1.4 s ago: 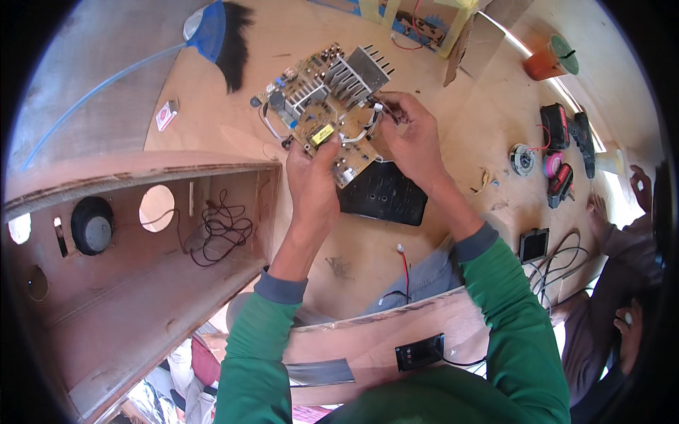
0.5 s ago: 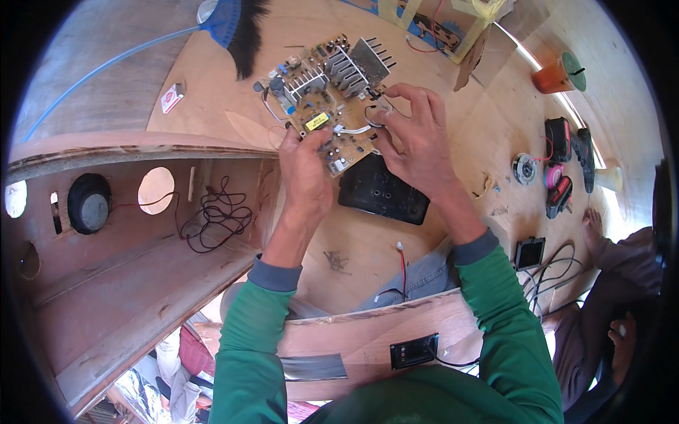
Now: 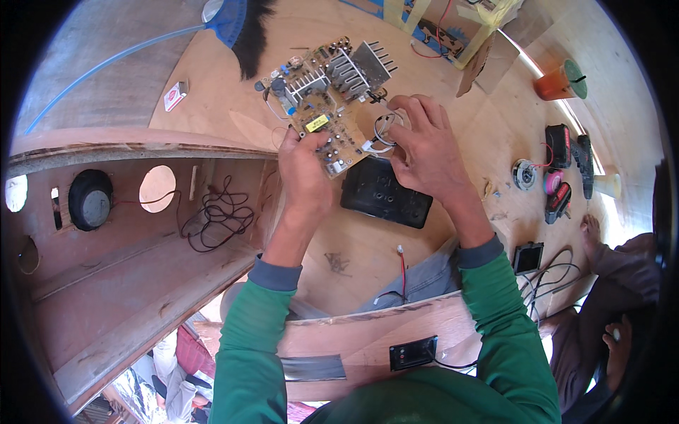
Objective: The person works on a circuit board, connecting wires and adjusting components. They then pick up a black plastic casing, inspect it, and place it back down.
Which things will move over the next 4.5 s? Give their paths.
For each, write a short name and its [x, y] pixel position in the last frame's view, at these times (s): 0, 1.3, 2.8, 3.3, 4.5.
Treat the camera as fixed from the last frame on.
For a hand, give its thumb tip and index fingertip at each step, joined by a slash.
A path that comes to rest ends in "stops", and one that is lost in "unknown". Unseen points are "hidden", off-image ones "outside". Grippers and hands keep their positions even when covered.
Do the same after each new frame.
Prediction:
circuit board with metal heatsinks and wires: [323, 96] [343, 103] [348, 123] [347, 116] [340, 101]
left hand: [323, 132]/[321, 113] [343, 141]/[337, 124] [364, 134]/[338, 124] [311, 130]/[328, 114] [297, 124]/[321, 116]
right hand: [401, 149]/[393, 135] [394, 109]/[398, 103] [396, 108]/[405, 106] [395, 107]/[403, 101] [372, 146]/[372, 136]

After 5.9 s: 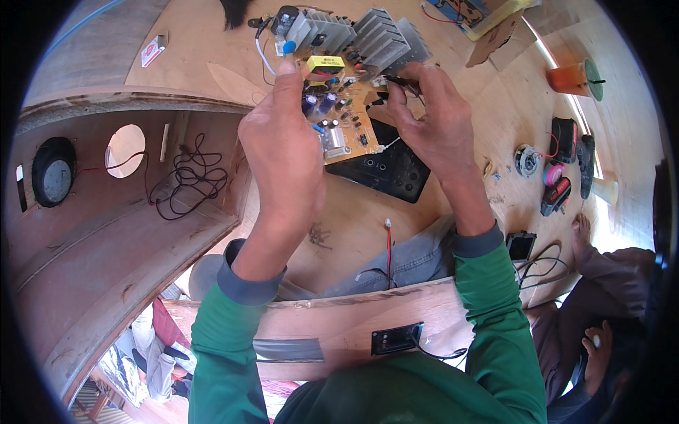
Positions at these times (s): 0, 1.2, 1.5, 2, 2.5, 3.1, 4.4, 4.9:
circuit board with metal heatsinks and wires: [339, 59] [337, 63] [335, 61] [336, 56] [345, 57] [357, 68] [341, 57] [340, 53]
left hand: [283, 65]/[324, 77] [286, 61]/[326, 70] [284, 57]/[323, 71] [280, 52]/[322, 66] [293, 56]/[327, 78] [317, 75]/[342, 87] [281, 65]/[312, 68] [281, 64]/[308, 59]
right hand: [392, 91]/[404, 74] [391, 89]/[400, 71] [391, 92]/[392, 74] [391, 91]/[393, 76] [388, 88]/[392, 75] [393, 90]/[395, 80] [422, 83]/[419, 80] [421, 82]/[406, 68]

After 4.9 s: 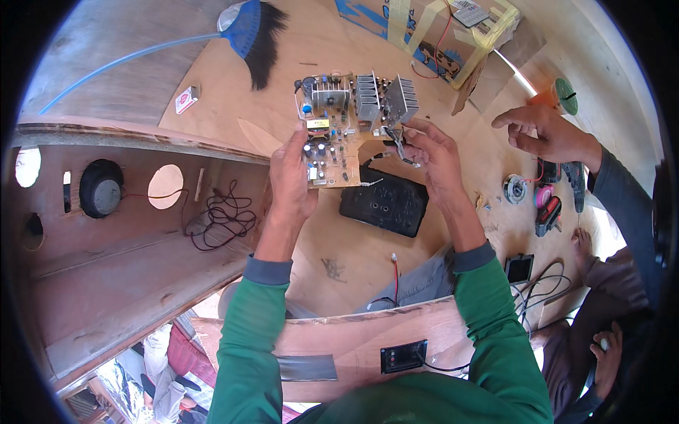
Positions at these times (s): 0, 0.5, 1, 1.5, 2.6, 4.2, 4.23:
circuit board with metal heatsinks and wires: [346, 117] [352, 116] [356, 115] [352, 126] [365, 93] [368, 105] [367, 103]
left hand: [302, 128]/[322, 123] [302, 120]/[328, 119] [304, 117]/[333, 116] [316, 121]/[338, 121] [381, 110]/[389, 115] [389, 132]/[398, 124] [388, 131]/[397, 123]
right hand: [411, 135]/[399, 124] [410, 136]/[392, 120] [407, 134]/[395, 125] [408, 130]/[397, 123] [409, 121]/[405, 113] [395, 133]/[397, 120] [394, 132]/[396, 121]

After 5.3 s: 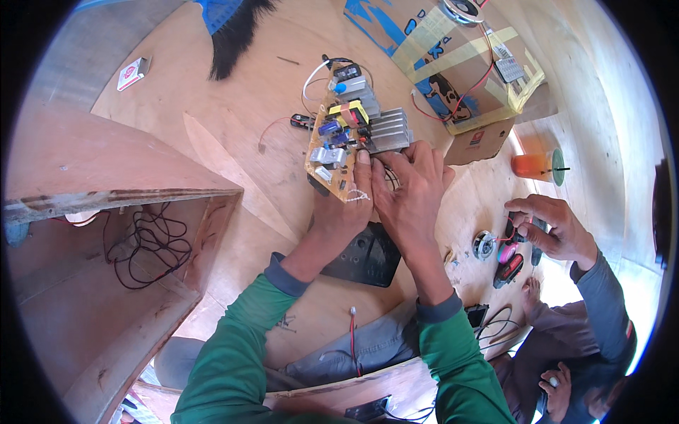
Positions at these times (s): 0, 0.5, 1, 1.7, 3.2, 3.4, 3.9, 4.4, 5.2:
circuit board with metal heatsinks and wires: [350, 120] [357, 125] [360, 126] [351, 125] [346, 120] [348, 120] [347, 119] [353, 117] [372, 113]
left hand: [366, 168]/[360, 149] [370, 180]/[364, 152] [368, 183]/[364, 152] [369, 167]/[363, 151] [361, 160]/[356, 143] [364, 158]/[357, 147] [359, 156]/[358, 141] [364, 157]/[361, 142] [374, 157]/[368, 148]

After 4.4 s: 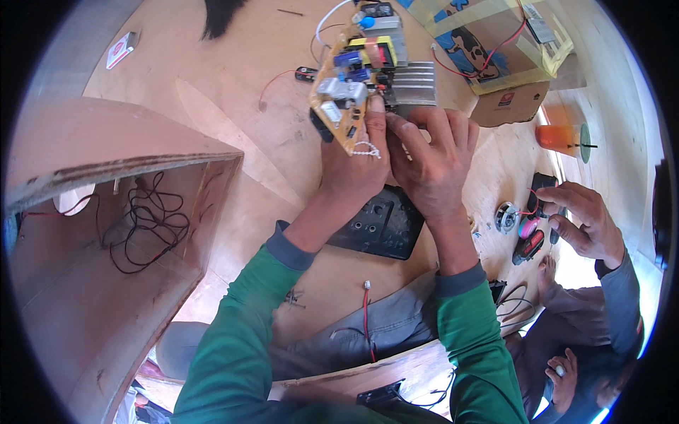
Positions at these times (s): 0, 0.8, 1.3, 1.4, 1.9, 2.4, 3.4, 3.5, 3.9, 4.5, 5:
circuit board with metal heatsinks and wires: [367, 67] [389, 63] [384, 65] [383, 64] [378, 57] [389, 45] [394, 81] [395, 81] [390, 78] [387, 52] [391, 49]
left hand: [381, 113]/[376, 96] [392, 112]/[384, 103] [386, 124]/[383, 93] [386, 113]/[384, 99] [381, 126]/[379, 117] [388, 111]/[385, 86] [381, 106]/[381, 73] [382, 106]/[383, 72] [381, 104]/[386, 82] [373, 110]/[374, 100] [375, 114]/[378, 91]
right hand: [393, 137]/[392, 122] [396, 139]/[397, 121] [395, 135]/[396, 118] [395, 135]/[396, 117] [398, 128]/[397, 112] [405, 118]/[404, 102] [407, 107]/[413, 96] [411, 106]/[417, 96] [401, 107]/[406, 95] [395, 121]/[401, 108] [393, 119]/[399, 111]

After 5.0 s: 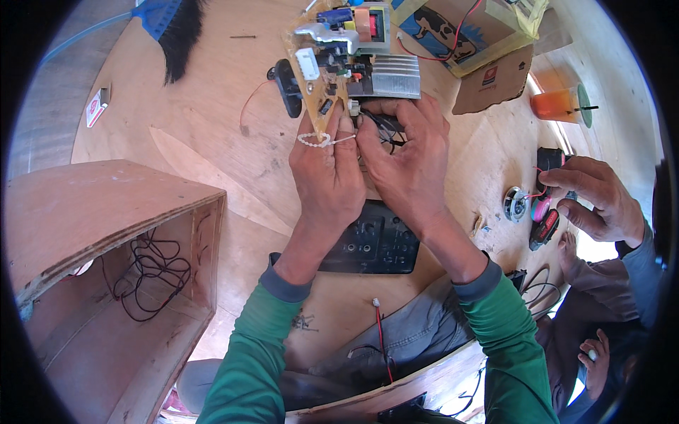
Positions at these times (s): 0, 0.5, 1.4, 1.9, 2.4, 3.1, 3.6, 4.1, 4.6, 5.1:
circuit board with metal heatsinks and wires: [346, 51] [360, 52] [369, 58] [387, 58] [388, 64] [373, 59] [354, 53] [368, 48] [378, 49] [368, 48]
left hand: [345, 126]/[344, 100] [347, 127]/[343, 102] [349, 128]/[345, 104] [354, 134]/[349, 100] [361, 140]/[356, 99] [359, 134]/[352, 108] [354, 121]/[346, 102] [353, 120]/[348, 99] [353, 135]/[347, 91] [354, 124]/[349, 100]
right hand: [366, 127]/[371, 117] [367, 126]/[368, 114] [372, 116]/[370, 102] [376, 112]/[372, 97] [376, 113]/[377, 96] [375, 119]/[374, 105] [369, 130]/[374, 117] [371, 124]/[374, 113] stops

